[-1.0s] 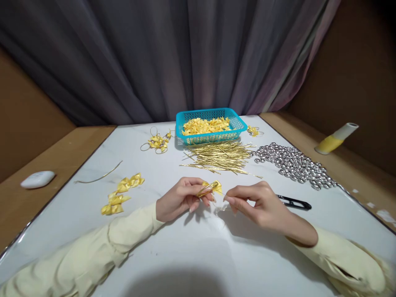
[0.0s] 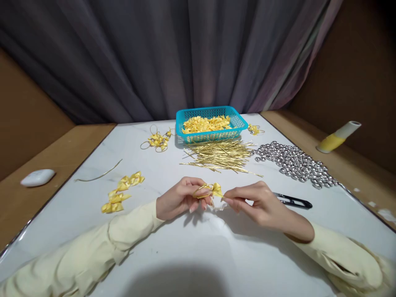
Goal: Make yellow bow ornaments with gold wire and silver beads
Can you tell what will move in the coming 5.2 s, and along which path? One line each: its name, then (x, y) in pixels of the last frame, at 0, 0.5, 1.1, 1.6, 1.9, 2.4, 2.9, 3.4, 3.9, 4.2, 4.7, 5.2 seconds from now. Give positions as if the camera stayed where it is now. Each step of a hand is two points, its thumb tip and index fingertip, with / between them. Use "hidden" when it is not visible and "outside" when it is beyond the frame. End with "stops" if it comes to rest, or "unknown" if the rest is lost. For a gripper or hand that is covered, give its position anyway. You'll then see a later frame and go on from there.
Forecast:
yellow ribbon bow with gold loop: (215, 190) (215, 194) (214, 193) (214, 194) (214, 194) (215, 194) (215, 195) (216, 193) (216, 193) (214, 195) (214, 197) (216, 200)
left hand: (210, 191)/(207, 197) (209, 195)/(207, 199) (208, 194)/(203, 193) (208, 196)/(204, 193) (207, 196)/(204, 194) (208, 193)/(206, 195) (207, 194)/(207, 195) (209, 191)/(208, 195) (209, 193)/(207, 195) (208, 196)/(205, 195) (210, 200)/(207, 200) (213, 201)/(209, 201)
right hand: (230, 200)/(223, 206) (233, 199)/(225, 207) (238, 203)/(225, 209) (227, 203)/(225, 213) (239, 208)/(226, 213) (229, 203)/(232, 213) (229, 203)/(231, 214) (228, 203)/(231, 214) (227, 202)/(228, 214) (232, 205)/(227, 214) (226, 207)/(224, 217) (228, 206)/(225, 217)

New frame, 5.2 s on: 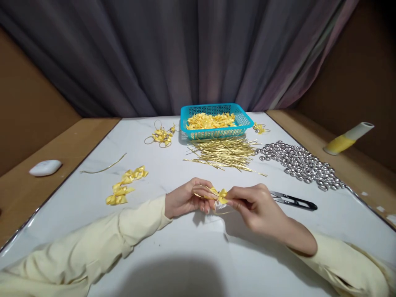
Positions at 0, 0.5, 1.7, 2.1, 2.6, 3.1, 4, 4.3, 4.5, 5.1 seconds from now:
yellow ribbon bow with gold loop: (220, 196) (220, 197) (222, 196) (221, 192) (222, 192) (222, 195) (211, 168) (211, 164) (212, 166) (221, 182)
sewing needle with thread: hidden hidden (228, 202) (227, 197) (228, 197) (228, 198) hidden hidden hidden (228, 191)
left hand: (217, 197)/(212, 197) (217, 198)/(211, 197) (218, 192)/(210, 197) (217, 191)/(212, 193) (218, 193)/(213, 194) (219, 194)/(211, 196) (209, 168)/(212, 174) (207, 165)/(207, 168) (209, 168)/(203, 171) (215, 182)/(211, 186)
right hand: (232, 203)/(229, 213) (234, 204)/(231, 213) (237, 205)/(235, 215) (233, 199)/(234, 210) (234, 201)/(235, 211) (235, 203)/(236, 213) (224, 236)/(230, 246) (223, 224)/(224, 234) (232, 210)/(232, 220) (234, 193)/(233, 203)

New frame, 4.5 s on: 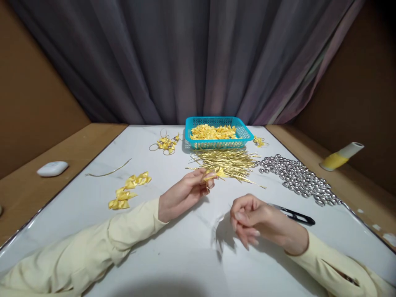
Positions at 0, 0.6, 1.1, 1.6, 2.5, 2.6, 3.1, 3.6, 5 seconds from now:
yellow ribbon bow with gold loop: (217, 175) (225, 191) (226, 192) (228, 198) (229, 205) (229, 205) (230, 208) stops
sewing needle with thread: hidden (231, 200) (232, 200) (233, 204) (235, 208) (235, 208) (235, 210) stops
left hand: (214, 176)/(208, 179) (219, 190)/(215, 194) (221, 191)/(217, 195) (224, 195)/(217, 198) (224, 201)/(219, 205) (224, 200)/(220, 204) (227, 207)/(218, 207) (228, 206)/(219, 208) (228, 204)/(223, 209)
right hand: (235, 218)/(235, 228) (237, 201)/(235, 212) (237, 203)/(236, 213) (238, 206)/(236, 217) (238, 209)/(237, 219) (238, 209)/(237, 219) (240, 212)/(238, 223) stops

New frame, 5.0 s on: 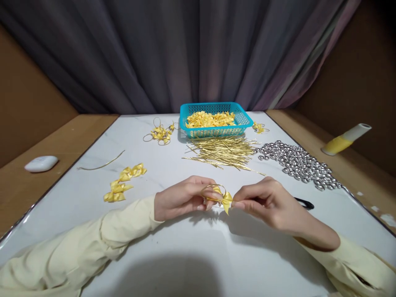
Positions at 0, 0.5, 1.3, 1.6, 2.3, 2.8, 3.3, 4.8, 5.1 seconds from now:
yellow ribbon bow with gold loop: (225, 200) (223, 201) (220, 202) (220, 206) (219, 208) (219, 210) (223, 209) stops
sewing needle with thread: (231, 202) hidden hidden hidden hidden hidden hidden (238, 172) (243, 163)
left hand: (222, 195)/(218, 199) (224, 198)/(219, 202) (226, 202)/(222, 208) (226, 208)/(224, 214) (229, 212)/(225, 216) (227, 213)/(224, 218) (228, 212)/(223, 216) (225, 204)/(222, 213) (223, 209)/(221, 216)
right hand: (236, 204)/(233, 215) (230, 205)/(230, 217) (237, 201)/(231, 207) (237, 206)/(231, 215) (234, 205)/(233, 214) (231, 204)/(236, 212) (231, 208)/(236, 205) (245, 177)/(247, 201) (252, 165)/(253, 196)

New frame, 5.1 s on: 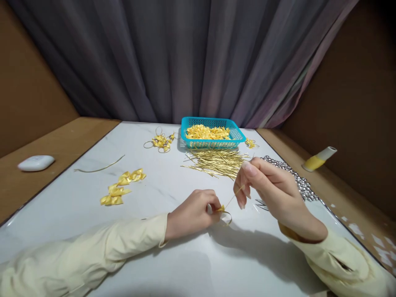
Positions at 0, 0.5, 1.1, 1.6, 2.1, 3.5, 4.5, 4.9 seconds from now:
yellow ribbon bow with gold loop: (222, 210) (220, 207) (229, 204) (227, 201) (226, 204) (228, 209) (225, 204) (215, 187)
sewing needle with thread: (242, 168) (260, 171) hidden hidden hidden hidden hidden hidden
left hand: (222, 213)/(219, 219) (219, 210)/(219, 217) (227, 207)/(225, 215) (225, 205)/(224, 210) (229, 197)/(229, 210) (227, 199)/(223, 208) (224, 205)/(220, 219) (211, 191)/(206, 203)
right hand: (248, 170)/(249, 193) (265, 172)/(253, 184) (239, 204)/(240, 214) (236, 206)/(232, 216) (239, 204)/(233, 217) (238, 207)/(237, 222) (247, 196)/(240, 206) (269, 216)/(263, 237)

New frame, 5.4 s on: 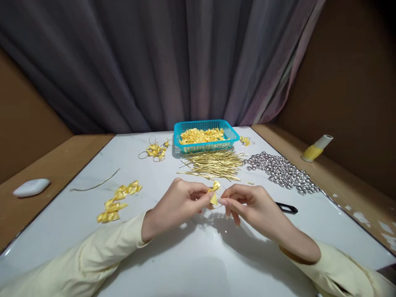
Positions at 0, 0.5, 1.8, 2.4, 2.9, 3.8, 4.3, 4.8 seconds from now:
yellow ribbon bow with gold loop: (214, 193) (215, 188) (219, 187) (221, 189) (222, 189) (221, 190) (218, 188) (218, 187)
sewing needle with thread: (219, 199) (221, 194) (223, 193) (225, 193) stops
left hand: (213, 195)/(213, 207) (217, 189)/(218, 200) (219, 188)/(220, 202) (219, 192)/(219, 205) (221, 194)/(222, 207) (220, 192)/(223, 207) (217, 189)/(219, 207) (217, 189)/(218, 207)
right hand: (220, 200)/(222, 208) (228, 200)/(222, 206) (233, 200)/(223, 202) (237, 198)/(226, 203) (233, 198)/(226, 203) (226, 197)/(225, 203) (222, 198)/(223, 211) (231, 198)/(233, 211)

